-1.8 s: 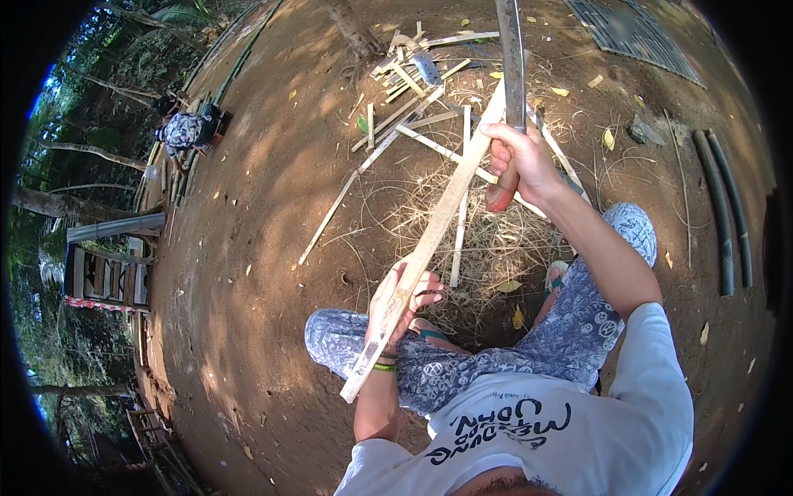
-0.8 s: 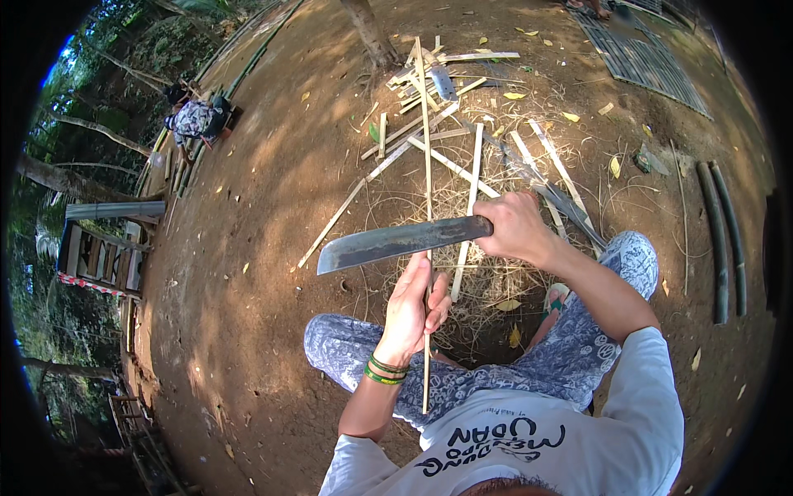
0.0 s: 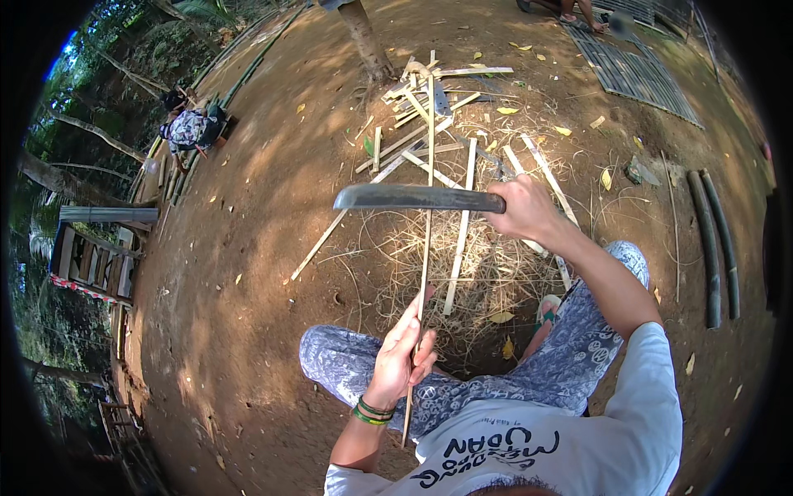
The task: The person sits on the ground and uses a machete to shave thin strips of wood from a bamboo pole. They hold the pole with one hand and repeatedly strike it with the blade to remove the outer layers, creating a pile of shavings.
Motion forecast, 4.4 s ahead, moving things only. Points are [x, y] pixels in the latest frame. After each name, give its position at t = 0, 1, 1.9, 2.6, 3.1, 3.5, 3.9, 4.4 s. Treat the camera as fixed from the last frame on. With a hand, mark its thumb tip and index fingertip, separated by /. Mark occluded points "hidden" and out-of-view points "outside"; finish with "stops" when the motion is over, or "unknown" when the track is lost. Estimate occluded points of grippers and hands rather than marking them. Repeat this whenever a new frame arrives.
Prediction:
machete: [440, 198] [443, 211] [424, 281] [421, 298] [422, 222] [436, 213] [462, 146] [422, 299]
bamboo strip with one dark face: [428, 242] [408, 257] [412, 248] [409, 251] [412, 255] [421, 263] [412, 270] [422, 253]
left hand: [412, 320]/[425, 292] [400, 308]/[422, 288] [403, 303]/[415, 277] [402, 303]/[406, 270] [405, 311]/[412, 279] [410, 336]/[417, 302] [400, 326]/[416, 296] [408, 297]/[424, 269]
right hand: [489, 206]/[498, 211] [487, 227]/[493, 228] [472, 256]/[473, 250] [469, 267]/[469, 259] [476, 221]/[482, 224] [486, 209]/[496, 213] [503, 179]/[510, 188] [476, 285]/[475, 272]

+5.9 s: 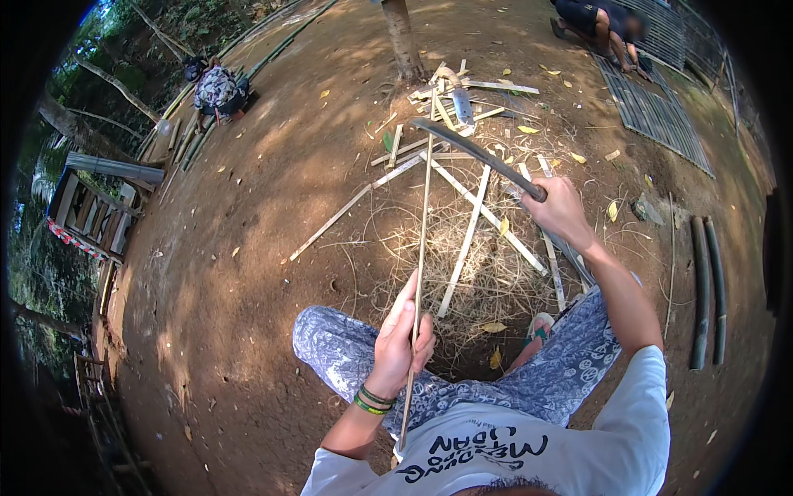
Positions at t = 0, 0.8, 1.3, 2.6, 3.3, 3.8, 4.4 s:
machete: [493, 162] [420, 317] [421, 322] [494, 89] [527, 70] [527, 75] [461, 194]
bamboo strip with one dark face: [420, 273] [432, 245] [437, 253] [455, 266] [466, 248] [459, 253] [443, 248]
left hand: [408, 302]/[416, 273] [425, 256]/[422, 230] [427, 260]/[426, 229] [435, 307]/[445, 271] [436, 311]/[454, 279] [434, 306]/[451, 283] [421, 311]/[437, 285]
right hand: [529, 196]/[537, 205] [465, 313]/[472, 305] [468, 311]/[472, 300] [518, 132]/[529, 141] [504, 96]/[504, 103] [517, 113]/[524, 126] [517, 205]/[523, 203]

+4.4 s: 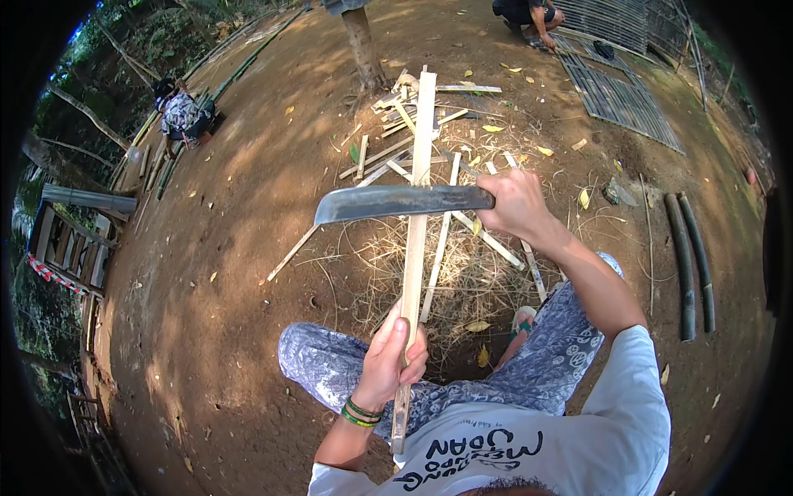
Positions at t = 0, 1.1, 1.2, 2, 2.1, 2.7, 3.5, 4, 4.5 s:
machete: [428, 200] [411, 285] [417, 282] [415, 270] [415, 276] [492, 121] [425, 203] [427, 235] [434, 235]
bamboo strip with one dark face: [415, 254] [413, 252] [410, 252] [418, 255] [419, 254] [439, 284] [431, 266] [425, 274] [415, 297]
left hand: [400, 318]/[413, 291] [400, 316]/[413, 292] [398, 321]/[409, 295] [403, 335]/[414, 308] [405, 332]/[414, 306] [400, 393]/[417, 365] [427, 293]/[434, 276] [421, 315]/[417, 288] [413, 339]/[409, 312]
right hand: [484, 204]/[490, 201] [467, 276]/[468, 268] [470, 269]/[469, 257] [481, 233]/[487, 232] [471, 265]/[476, 257] [522, 159]/[532, 163] [463, 230]/[476, 232] [484, 227]/[491, 219] [487, 227]/[492, 221]

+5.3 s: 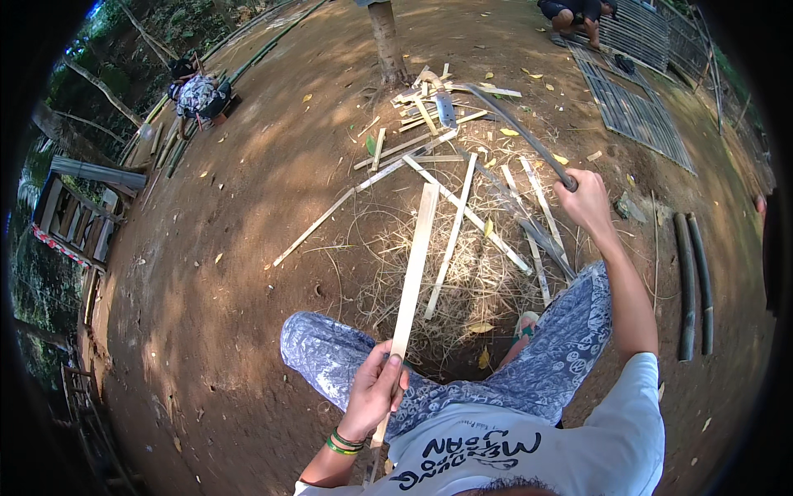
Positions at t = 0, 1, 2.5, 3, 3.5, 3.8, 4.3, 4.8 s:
machete: [530, 139] [475, 177] [442, 246] [453, 232] [470, 195] [434, 278] [438, 257] [510, 136]
bamboo strip with one dark face: [405, 316] [420, 314] [422, 315] [430, 318] [414, 314] [425, 306] [426, 288] [428, 291]
left hand: [395, 356]/[406, 346] [403, 340]/[429, 339] [407, 328]/[438, 335] [421, 348]/[438, 351] [394, 345]/[424, 355] [406, 319]/[435, 317] [406, 316]/[430, 298] [401, 332]/[430, 320]
right hand: [563, 184]/[567, 191] [518, 209]/[521, 213] [491, 248]/[499, 244] [500, 232]/[506, 232] [514, 216]/[521, 220] [481, 275]/[486, 267] [486, 251]/[491, 247] [521, 190]/[528, 201]

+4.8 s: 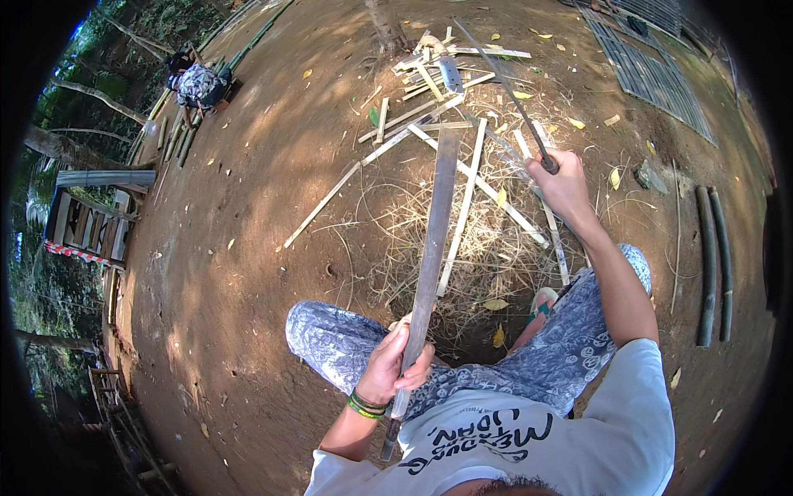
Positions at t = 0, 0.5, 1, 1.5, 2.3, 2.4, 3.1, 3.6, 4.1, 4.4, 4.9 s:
machete: [514, 102] [459, 201] [449, 223] [454, 224] [556, 83] [535, 95] [604, 93] [703, 201] [668, 191] hidden hidden
bamboo strip with one dark face: [428, 279] [433, 271] [439, 277] [437, 285] [409, 326] [422, 320] [504, 236] [599, 132] [680, 128] stops
left hand: [400, 324]/[431, 310] [419, 294]/[445, 289] [431, 304]/[442, 311] [426, 321]/[434, 329] [395, 364]/[406, 370] [406, 346]/[421, 355] [411, 348]/[426, 346] [328, 303]/[330, 290] [395, 305]/[397, 292] [419, 282]/[419, 272] [440, 303]/[436, 289]
right hand: [530, 162]/[538, 174] [505, 216]/[511, 212] [504, 223]/[512, 217] [508, 217]/[512, 212] [558, 144]/[565, 156] [528, 160]/[534, 173] [581, 121]/[582, 124] [691, 179]/[689, 182] [651, 196]/[647, 198] [593, 277]/[593, 281] [578, 304]/[579, 306]

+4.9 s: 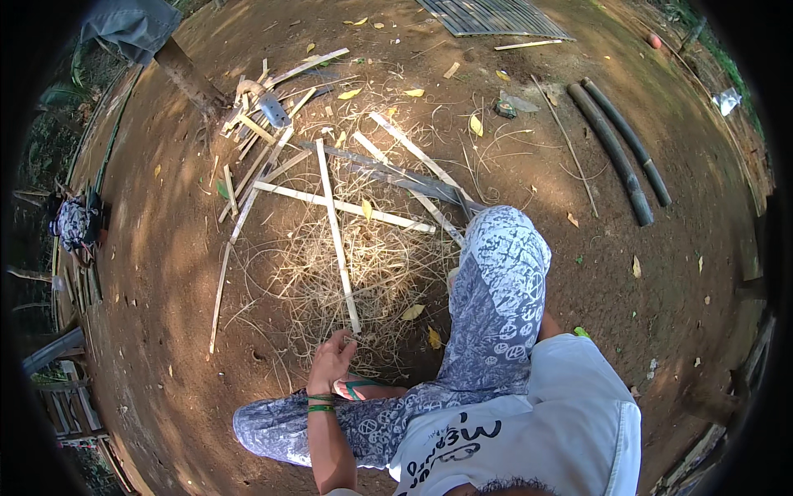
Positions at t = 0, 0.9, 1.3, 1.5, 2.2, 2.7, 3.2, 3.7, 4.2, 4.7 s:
machete: hidden hidden hidden hidden [517, 136] [340, 178] [379, 92] [298, 184] [301, 212] [348, 264]
pale bamboo strip: [336, 233] [336, 233] [340, 230] [340, 231] [322, 221] [293, 293] stops
dark brown bamboo strip: [440, 191] [440, 191] [444, 202] [461, 199] [483, 190] [349, 247] [268, 252] [187, 270] [206, 306] [237, 326]
left hand: [355, 346]/[346, 333] [375, 327]/[364, 318] [364, 326]/[342, 314] [362, 321]/[345, 314] [365, 286]/[335, 272] [357, 253]/[327, 233] [281, 283]/[281, 282] [233, 280]/[233, 278] [214, 295]/[202, 291] [215, 320]/[194, 309]
right hand: [495, 263]/[498, 264] [476, 224]/[479, 222] [475, 235]/[479, 231] [476, 238]/[479, 235] [560, 165]/[562, 154] [418, 185]/[397, 160] [357, 194]/[349, 143] [330, 245]/[325, 201] [333, 257]/[324, 218] [376, 275]/[346, 238]

